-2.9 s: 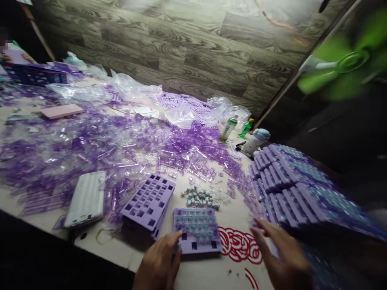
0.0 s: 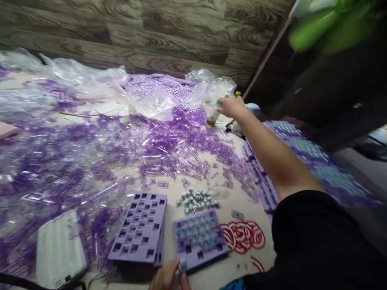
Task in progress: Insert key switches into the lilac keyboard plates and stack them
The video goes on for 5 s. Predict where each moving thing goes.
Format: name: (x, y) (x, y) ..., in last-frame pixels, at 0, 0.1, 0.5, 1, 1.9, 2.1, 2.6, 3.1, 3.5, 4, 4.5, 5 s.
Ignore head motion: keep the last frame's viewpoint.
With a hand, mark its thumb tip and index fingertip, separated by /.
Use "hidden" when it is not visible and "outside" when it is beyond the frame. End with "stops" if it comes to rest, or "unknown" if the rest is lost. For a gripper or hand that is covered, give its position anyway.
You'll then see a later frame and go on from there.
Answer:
lilac keyboard plate filled with blue switches: hidden hidden (199, 241) (200, 240) (200, 240) (200, 239) (196, 243) (199, 247) (199, 243) (199, 242) (199, 248) (199, 250)
clear purple keycap: (238, 215) (238, 215) (238, 215) (238, 215) (238, 215) (238, 215) (238, 215) (238, 215) (238, 215) (238, 215) (236, 230) (221, 262)
right hand: (216, 109)/(223, 105) (216, 125)/(221, 121) (248, 203)/(247, 200) (240, 215)/(236, 211) (209, 187)/(207, 187) (203, 191)/(202, 189) (176, 205)/(181, 200) (230, 258)/(225, 253) (226, 254)/(220, 248) (227, 255)/(222, 251) (243, 238)/(238, 232) (234, 273)/(224, 265)

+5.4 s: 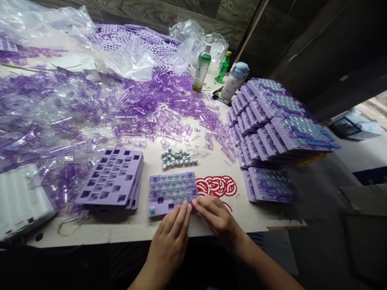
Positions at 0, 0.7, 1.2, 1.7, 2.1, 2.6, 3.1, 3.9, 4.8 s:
lilac keyboard plate filled with blue switches: (174, 193) (173, 193) (174, 193) (189, 190) stops
left hand: (183, 226)/(193, 207) (185, 226)/(194, 206) (162, 231)/(153, 207) (176, 212)/(179, 202) (172, 213)/(178, 203) (173, 213)/(176, 204) (173, 213)/(176, 206) (183, 211)/(186, 207) (176, 214)/(176, 204)
right hand: (202, 213)/(192, 203) (201, 214)/(193, 204) (215, 179)/(207, 173) (184, 197)/(186, 198) (192, 133)/(189, 133) (176, 141)/(175, 142) (169, 152)/(169, 149) (187, 216)/(181, 207) (194, 207)/(192, 208)

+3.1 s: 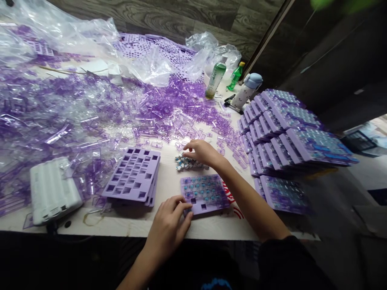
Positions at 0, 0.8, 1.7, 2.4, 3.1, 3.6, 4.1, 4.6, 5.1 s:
left hand: (188, 214)/(191, 207) (202, 212)/(203, 209) (191, 216)/(191, 206) (191, 215)/(191, 205) (200, 216)/(202, 212) (192, 218)/(201, 206) (191, 224)/(204, 210) (193, 228)/(204, 210) (198, 225)/(205, 209)
right hand: (183, 154)/(184, 152) (205, 217)/(201, 208) (208, 210)/(207, 210) (218, 185)/(216, 182) (211, 226)/(205, 214) (215, 214)/(207, 207) (216, 217)/(207, 209) (211, 221)/(205, 209) (211, 220)/(204, 212)

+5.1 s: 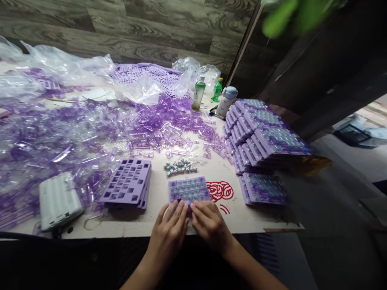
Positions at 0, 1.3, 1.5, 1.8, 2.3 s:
lilac keyboard plate filled with blue switches: (189, 195) (182, 191) stops
blue key switch: hidden (172, 179) (173, 188) (176, 205) (183, 196)
left hand: (184, 220)/(190, 206) (169, 206)/(172, 198) (165, 198)/(171, 195) (168, 200)/(171, 193) (168, 203)/(169, 195)
right hand: (195, 215)/(189, 208) (166, 176)/(167, 171) (166, 207)/(167, 203) (174, 203)/(169, 201) (182, 196)/(180, 197)

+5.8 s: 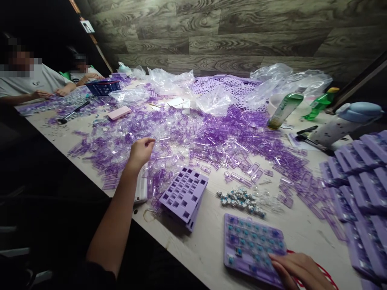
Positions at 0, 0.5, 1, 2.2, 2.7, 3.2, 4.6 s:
left hand: (153, 143)/(155, 141) (168, 136)/(164, 137) (168, 132)/(166, 127) (234, 265)/(242, 251) (231, 268)/(243, 256) (231, 271)/(246, 257) (196, 218)/(167, 189)

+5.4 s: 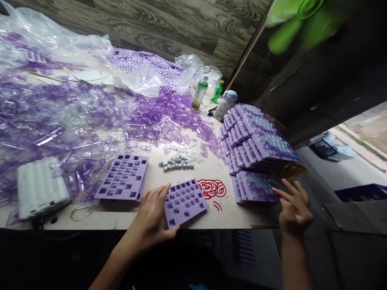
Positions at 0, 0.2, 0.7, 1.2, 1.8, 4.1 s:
left hand: (174, 222)/(171, 185) (172, 217)/(171, 182) (172, 221)/(168, 183) (171, 220)/(167, 182) (175, 218)/(161, 180) (173, 216)/(162, 181)
right hand: (284, 197)/(274, 190) (256, 192)/(247, 187) (192, 154)/(187, 153) (160, 164)/(160, 163) (166, 191)/(164, 189) unknown

